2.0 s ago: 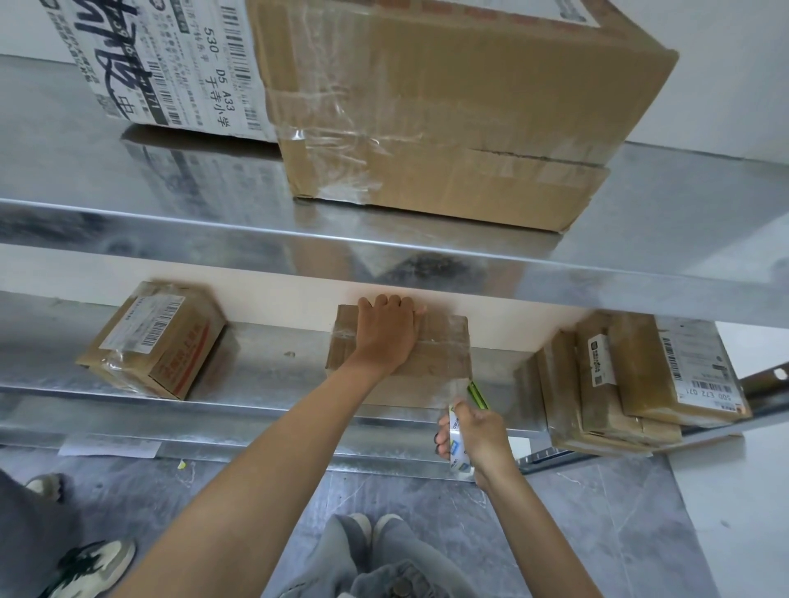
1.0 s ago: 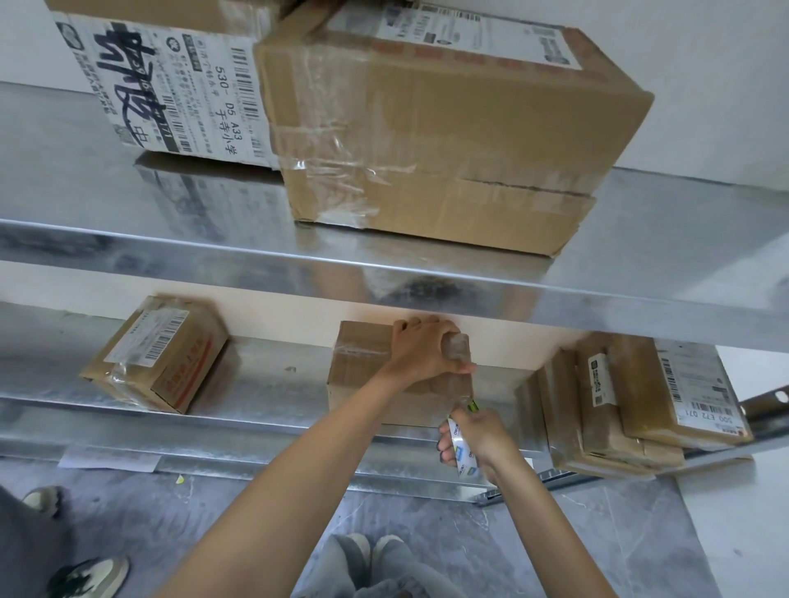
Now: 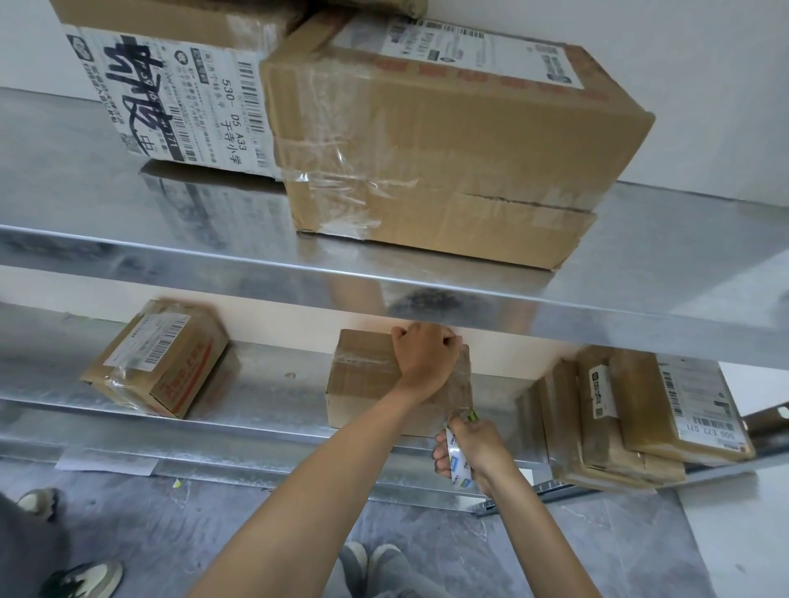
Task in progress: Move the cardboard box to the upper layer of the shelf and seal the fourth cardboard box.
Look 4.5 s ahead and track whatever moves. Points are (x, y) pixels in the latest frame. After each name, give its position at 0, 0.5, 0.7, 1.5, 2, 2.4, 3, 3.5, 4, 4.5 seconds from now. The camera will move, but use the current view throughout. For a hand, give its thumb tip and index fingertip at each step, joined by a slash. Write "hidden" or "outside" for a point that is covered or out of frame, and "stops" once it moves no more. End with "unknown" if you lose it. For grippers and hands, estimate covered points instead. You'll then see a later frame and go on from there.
small brown cardboard box with white label: (398, 382) (399, 382) (398, 382) (400, 385) (393, 406) (393, 388) stops
roll of clear tape: (457, 459) (458, 457) (457, 457) (455, 455) (466, 429) (460, 412) (458, 440) (449, 477) (448, 485) (452, 475)
left hand: (452, 334)/(452, 354) (459, 325)/(450, 346) (457, 326)/(450, 347) (421, 415)/(455, 352) (432, 387)/(436, 344) (417, 343)/(401, 353) (415, 335)/(399, 350) (412, 336)/(398, 354) (409, 334)/(404, 351) (448, 369)/(458, 345)
right hand: (451, 415)/(439, 443) (451, 416)/(440, 442) (451, 416)/(440, 442) (453, 424)/(440, 452) (460, 405)/(439, 444) (459, 394)/(434, 417) (460, 402)/(434, 435) (456, 427)/(430, 472) (450, 442)/(428, 484) (448, 434)/(433, 471)

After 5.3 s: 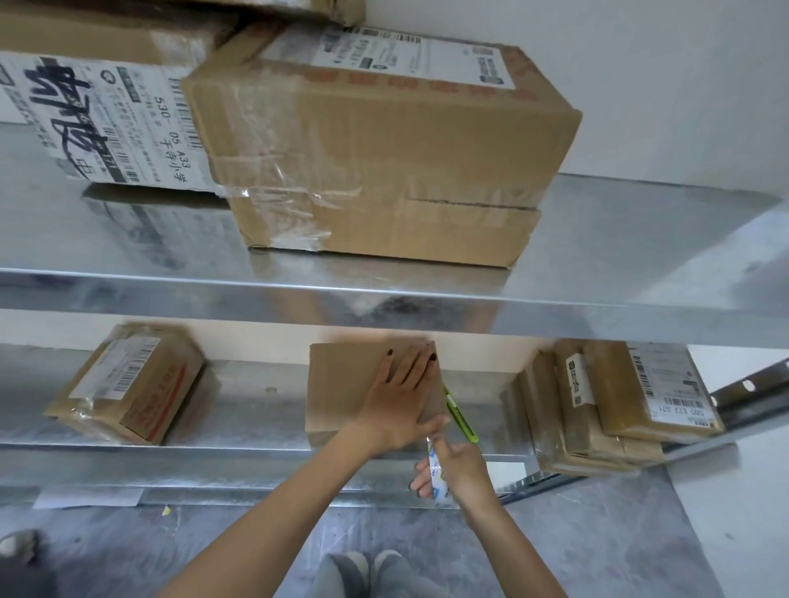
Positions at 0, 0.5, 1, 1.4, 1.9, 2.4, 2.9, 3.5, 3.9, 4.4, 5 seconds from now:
small brown cardboard box with white label: (374, 393) (375, 393) (375, 392) (374, 392) (376, 393) (375, 395) (373, 416) (369, 407) (369, 402) (373, 396) (369, 387)
roll of clear tape: (438, 471) (435, 468) (435, 472) (436, 472) (435, 471) (436, 469) (439, 447) (435, 418) (437, 453) (436, 487) (433, 471)
left hand: (446, 415)/(431, 355) (410, 369)/(414, 344) (409, 427)/(440, 417) (412, 426)/(438, 391) (424, 424)/(426, 351) (424, 426)/(427, 357) (430, 416)/(411, 377) (398, 384)/(404, 361) (416, 356)/(387, 377) (415, 343)/(390, 366) (416, 361)/(414, 344)
right hand: (431, 430)/(417, 474) (429, 434)/(419, 471) (426, 436)/(416, 471) (425, 435)/(419, 470) (426, 435)/(420, 471) (425, 434)/(420, 467) (438, 423)/(422, 460) (434, 399)/(416, 426) (438, 414)/(421, 465) (437, 442)/(422, 498) (425, 425)/(417, 476)

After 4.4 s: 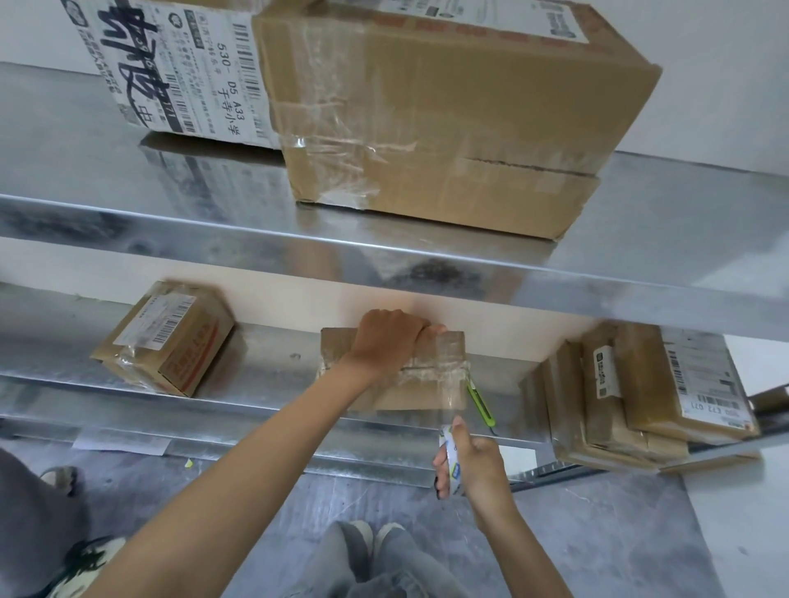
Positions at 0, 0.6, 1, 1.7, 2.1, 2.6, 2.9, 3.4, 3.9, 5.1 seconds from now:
roll of clear tape: (452, 460) (450, 445) (449, 428) (444, 433) (444, 449) (451, 443) (448, 445) (443, 442) (440, 443) (440, 451)
green utility knife: (481, 404) (481, 404) (481, 404) (481, 404) (481, 404) (481, 404) (481, 404) (472, 391) (470, 392) (489, 380)
left hand: (441, 321)/(414, 341) (440, 339)/(439, 322) (454, 324)/(434, 307) (445, 322)/(430, 323) (448, 319)/(432, 317) (447, 426)/(426, 400) (458, 446)/(452, 411) (454, 424)/(457, 409) (450, 420)/(457, 410) (447, 421)/(455, 412)
right hand: (456, 418)/(438, 469) (445, 401)/(434, 448) (448, 386)/(433, 427) (441, 402)/(425, 443) (438, 409)/(429, 450) (448, 405)/(430, 442) (446, 405)/(427, 439) (485, 394)/(482, 404) (469, 401)/(483, 398) (455, 375)/(464, 393)

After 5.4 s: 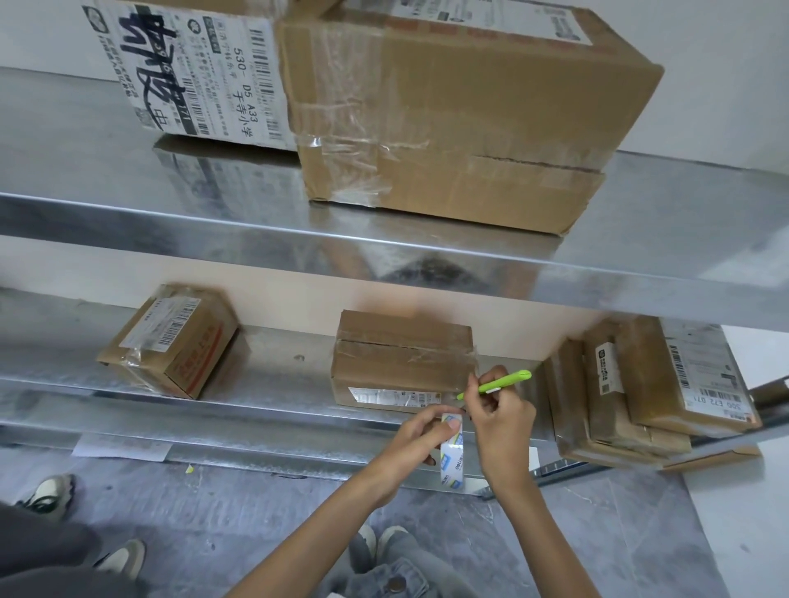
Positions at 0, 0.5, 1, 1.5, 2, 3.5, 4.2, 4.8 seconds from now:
roll of clear tape: (451, 451) (451, 450) (438, 446) (440, 451) (446, 451) (476, 380) (481, 361) (492, 364)
green utility knife: (498, 383) (525, 352) (458, 374) (451, 371) (512, 350) hidden (480, 358) (480, 358)
left hand: (461, 422)/(467, 413) (460, 424)/(468, 418) (449, 420)/(454, 413) (450, 426)/(457, 418) (455, 427)/(463, 420) (483, 402)/(488, 353) (464, 360)/(459, 368) (466, 361)/(445, 355)
right hand: (468, 380)/(476, 397) (500, 360)/(499, 370) (442, 382)/(455, 334) (436, 383)/(454, 329) (501, 363)/(491, 345) (467, 373)/(455, 371) (458, 378)/(457, 372) (460, 382)/(462, 376)

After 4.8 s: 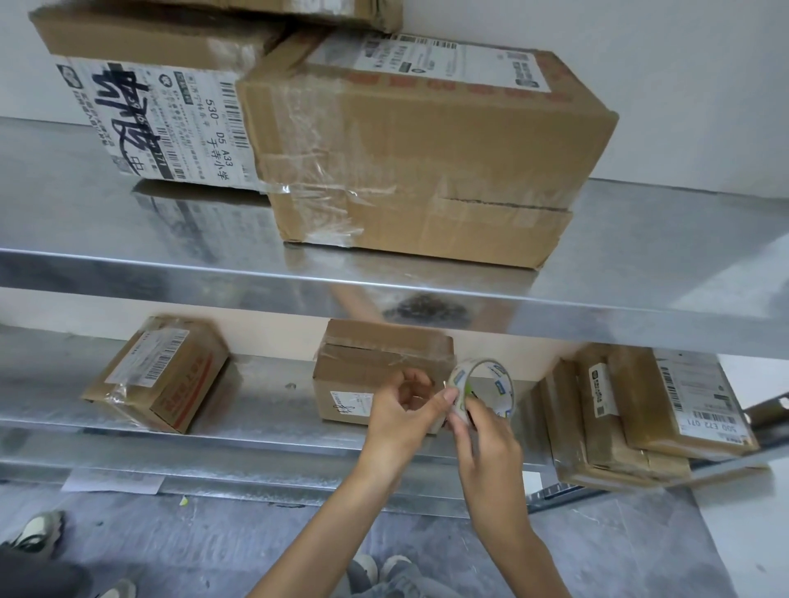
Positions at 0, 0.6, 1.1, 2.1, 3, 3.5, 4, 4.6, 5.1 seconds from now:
small brown cardboard box with white label: (382, 372) (386, 377) (384, 377) (383, 384) (382, 385) (374, 399) (379, 406) stops
roll of clear tape: (481, 392) (491, 403) stops
left hand: (455, 390)/(433, 385) (394, 355)/(393, 345) (394, 356)/(393, 345) (398, 352)/(390, 350) (394, 349)/(383, 351) (402, 385)/(388, 368) (414, 451)/(409, 366) stops
right hand: (449, 411)/(451, 405) (482, 435)/(484, 425) (431, 396)/(437, 362) (443, 434)/(450, 379) (444, 437)/(439, 375) (434, 482)/(435, 378) (459, 524)/(435, 436) (450, 416)/(430, 370) (458, 451)/(435, 387)

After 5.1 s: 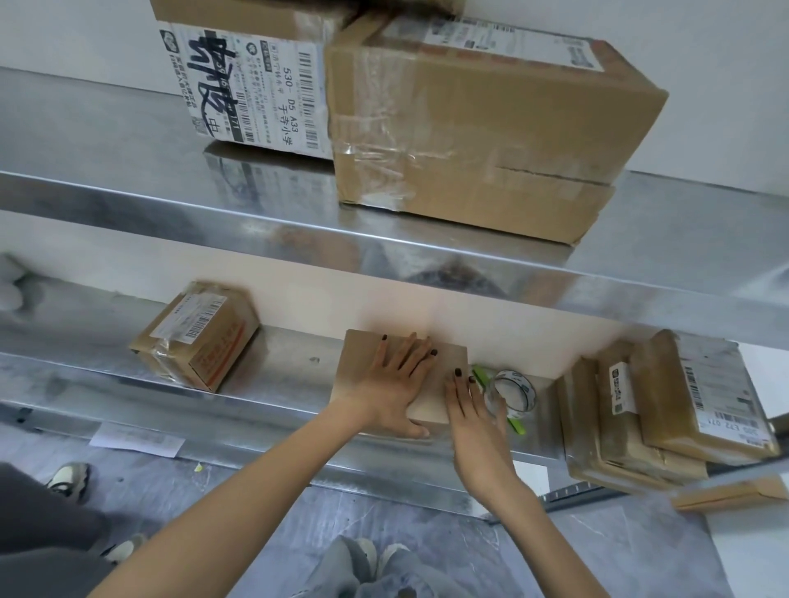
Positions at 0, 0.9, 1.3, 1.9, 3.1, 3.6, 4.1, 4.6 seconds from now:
small brown cardboard box with white label: (399, 385) (402, 395) (400, 409) (401, 403) (396, 361) (395, 376) (400, 369) (402, 372)
left hand: (430, 431)/(432, 352) (425, 452)/(422, 347) (433, 449)/(415, 359) (435, 436)/(429, 341) (404, 382)/(415, 331) (423, 410)/(419, 336) (396, 450)/(402, 380) (355, 355)/(340, 337)
right hand: (473, 432)/(455, 369) (450, 481)/(452, 416) (448, 426)/(467, 396) (453, 421)/(455, 399) (435, 401)/(449, 348) (421, 442)/(448, 361) (427, 422)/(442, 386) (467, 372)/(473, 364)

